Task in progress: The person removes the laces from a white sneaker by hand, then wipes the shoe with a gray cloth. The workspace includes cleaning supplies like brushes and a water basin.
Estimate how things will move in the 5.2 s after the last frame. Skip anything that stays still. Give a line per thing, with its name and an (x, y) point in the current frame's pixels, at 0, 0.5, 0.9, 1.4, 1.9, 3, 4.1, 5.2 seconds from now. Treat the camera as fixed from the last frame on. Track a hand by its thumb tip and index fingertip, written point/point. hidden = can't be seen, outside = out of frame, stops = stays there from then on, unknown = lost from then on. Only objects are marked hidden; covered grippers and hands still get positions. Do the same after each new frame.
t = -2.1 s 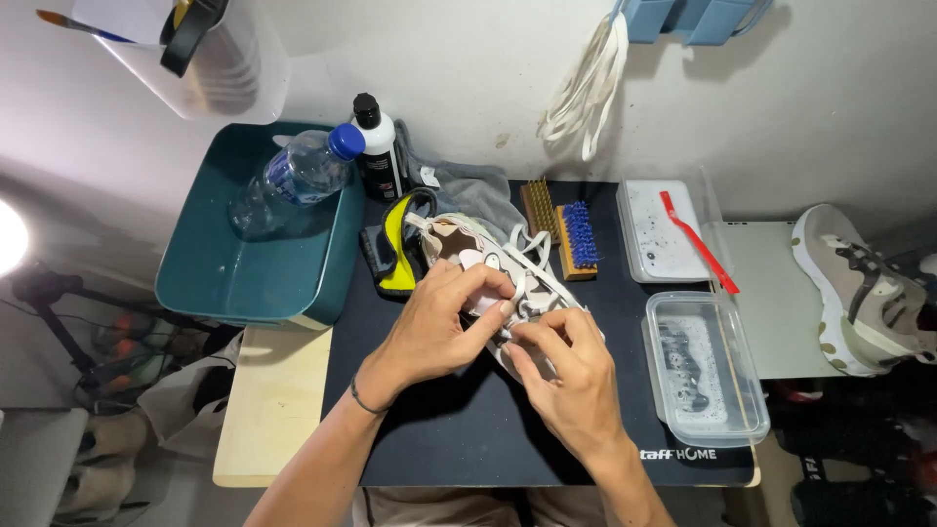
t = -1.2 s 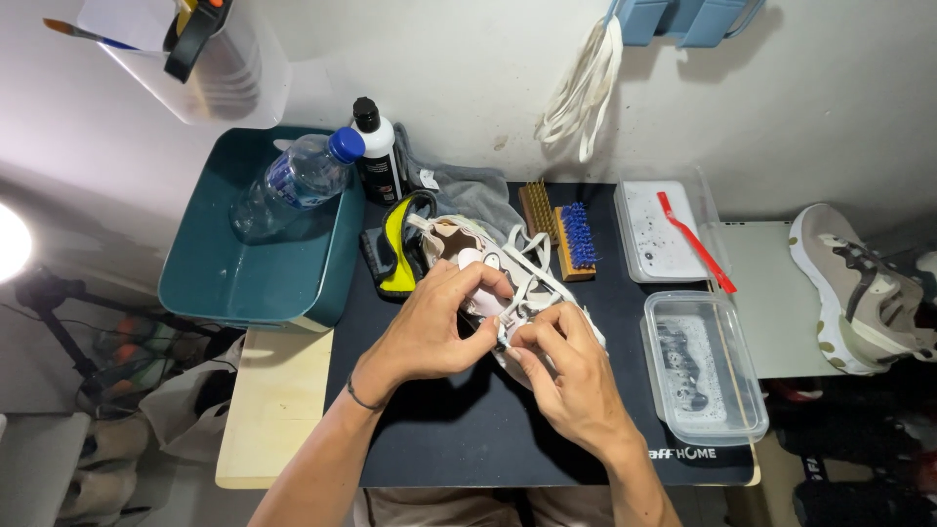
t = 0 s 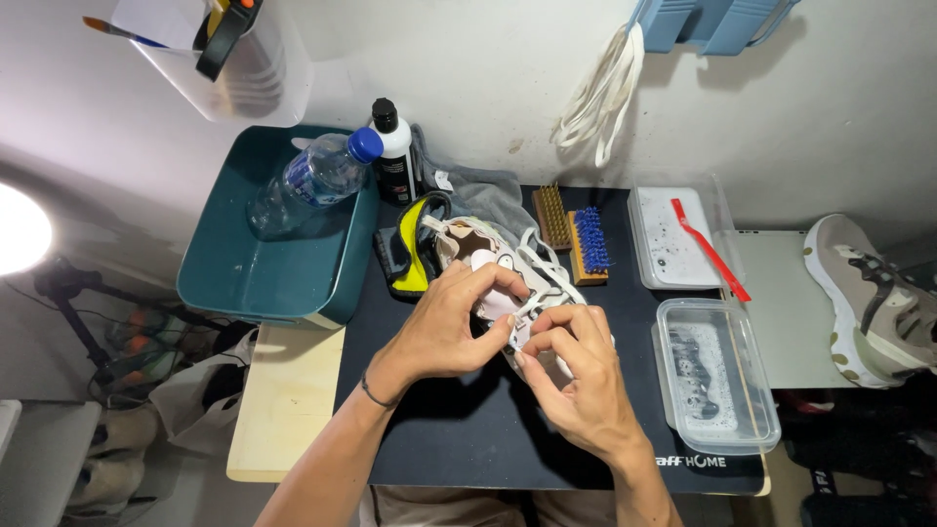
white shoelace: (537, 303) (540, 304) (542, 312) (538, 315) (539, 316) (545, 309) (546, 308) (544, 324)
left hand: (505, 317)/(521, 300) (506, 318)/(517, 304) (521, 342)/(524, 335) (522, 342)/(519, 343) (521, 346)/(523, 343) (508, 323)/(522, 315) (509, 318)/(527, 271) (507, 312)/(521, 276)
right hand: (522, 356)/(531, 359) (541, 348)/(528, 336) (540, 342)/(532, 338) (560, 348)/(541, 328) (559, 335)/(549, 347) (523, 349)/(527, 350) (531, 361)/(533, 367) (572, 346)/(570, 352)

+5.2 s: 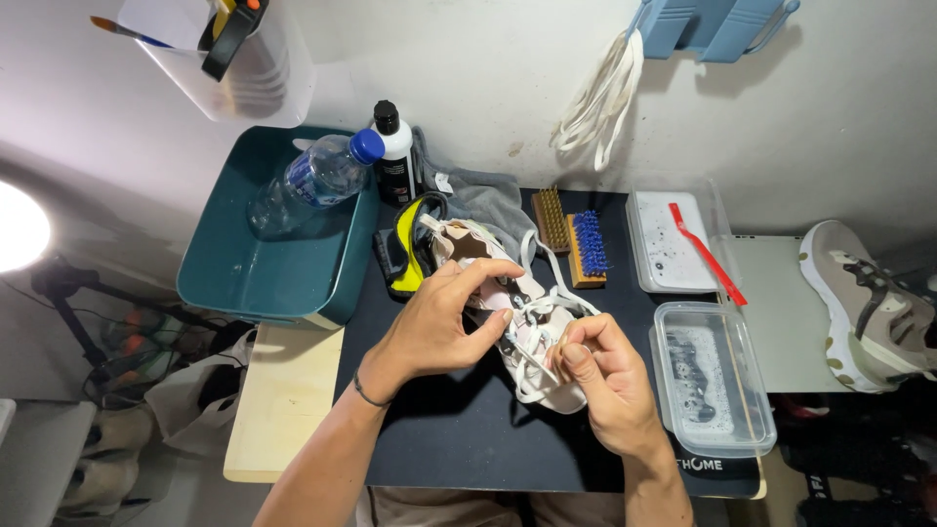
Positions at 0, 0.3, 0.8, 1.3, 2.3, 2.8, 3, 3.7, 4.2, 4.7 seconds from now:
right hand: (569, 347)/(567, 353) (519, 355)/(522, 344) (533, 325)/(532, 316) (554, 323)/(540, 313) (549, 324)/(542, 324) (568, 327)/(557, 285) (580, 324)/(578, 305) (543, 366)/(543, 384) (516, 352)/(524, 363) (552, 338)/(551, 354)

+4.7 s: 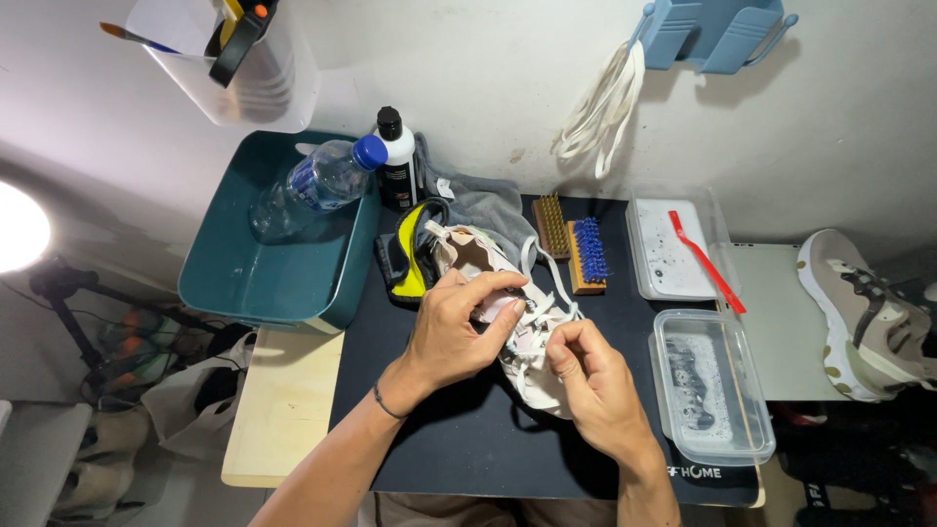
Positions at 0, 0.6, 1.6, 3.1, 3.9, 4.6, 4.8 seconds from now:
left hand: (519, 306)/(524, 285) (518, 305)/(525, 284) (508, 316)/(514, 303) (506, 318)/(524, 262) stops
right hand: (554, 344)/(553, 360) (543, 351)/(551, 367) (547, 361)/(550, 371) (535, 324)/(536, 316) (534, 374)/(539, 376) (589, 341)/(575, 338) (528, 376)/(528, 376)

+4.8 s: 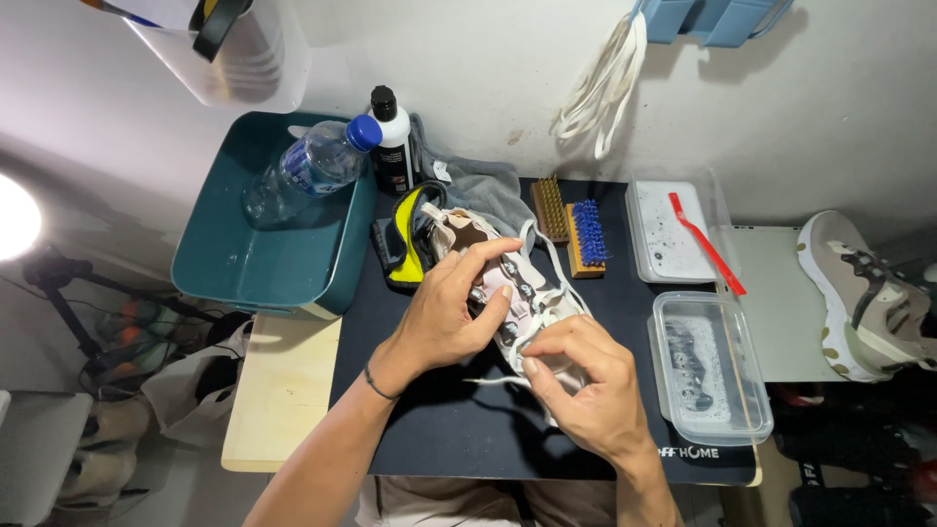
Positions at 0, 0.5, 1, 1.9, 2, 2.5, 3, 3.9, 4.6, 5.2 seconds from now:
left hand: (503, 292)/(518, 245) (517, 303)/(521, 252) (516, 302)/(522, 280) (517, 300)/(529, 285) (516, 300)/(533, 275) (532, 289)/(529, 274) (534, 280)/(532, 276) (532, 284)/(537, 274) stops
right hand: (526, 358)/(525, 359) (565, 313)/(566, 310) (592, 343)/(559, 323) (534, 322)/(538, 335) (541, 325)/(544, 336) (538, 349)/(538, 356) (544, 314)/(550, 309) (561, 311)/(572, 318) (530, 364)/(540, 376) (538, 323)/(548, 331)

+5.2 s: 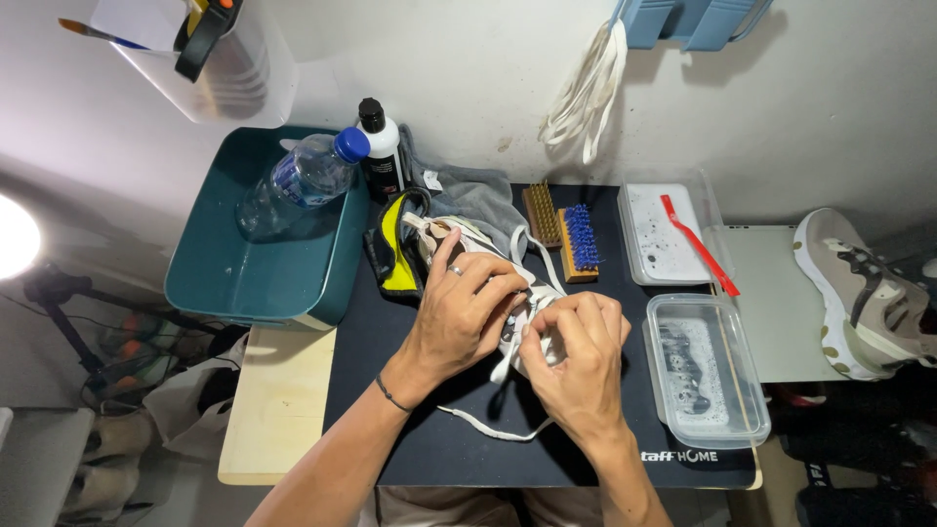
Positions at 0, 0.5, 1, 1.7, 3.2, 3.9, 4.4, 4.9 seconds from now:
white shoelace: (523, 324) (527, 332) (527, 327) (542, 327) (542, 335) (539, 335) (554, 336) (536, 333)
right hand: (529, 329)/(539, 337) (532, 340)/(555, 333) (540, 313)/(541, 315) (578, 311)/(570, 308) (569, 314)/(561, 316) (568, 321)/(564, 332) (594, 303)/(588, 298) (536, 357)/(532, 342)

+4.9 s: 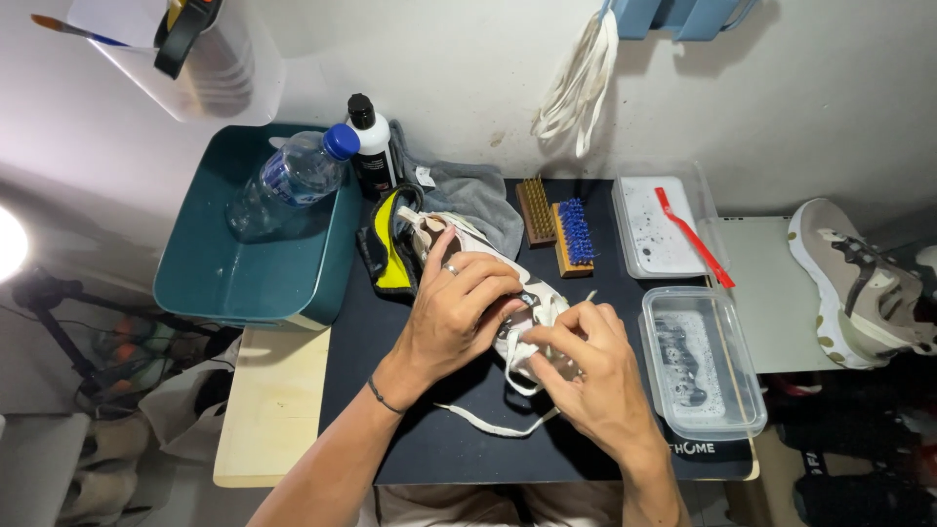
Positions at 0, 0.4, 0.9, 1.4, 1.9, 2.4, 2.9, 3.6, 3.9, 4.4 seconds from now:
white shoelace: (530, 329) (558, 325) (538, 319) (551, 315) (548, 316) (543, 315) (558, 316) (546, 311) stops
left hand: (524, 299)/(515, 291) (519, 298)/(521, 290) (515, 323)/(504, 321) (511, 335)/(499, 335) (509, 339)/(495, 338) (512, 340)/(516, 334) stops
right hand: (530, 354)/(527, 339) (594, 300)/(587, 270) (528, 346)/(531, 331) (575, 328)/(577, 335) (566, 329)/(566, 329) (535, 343)/(537, 336) (600, 331)/(577, 310) (539, 339)/(531, 331) (577, 310)/(570, 313) (536, 355)/(547, 338)

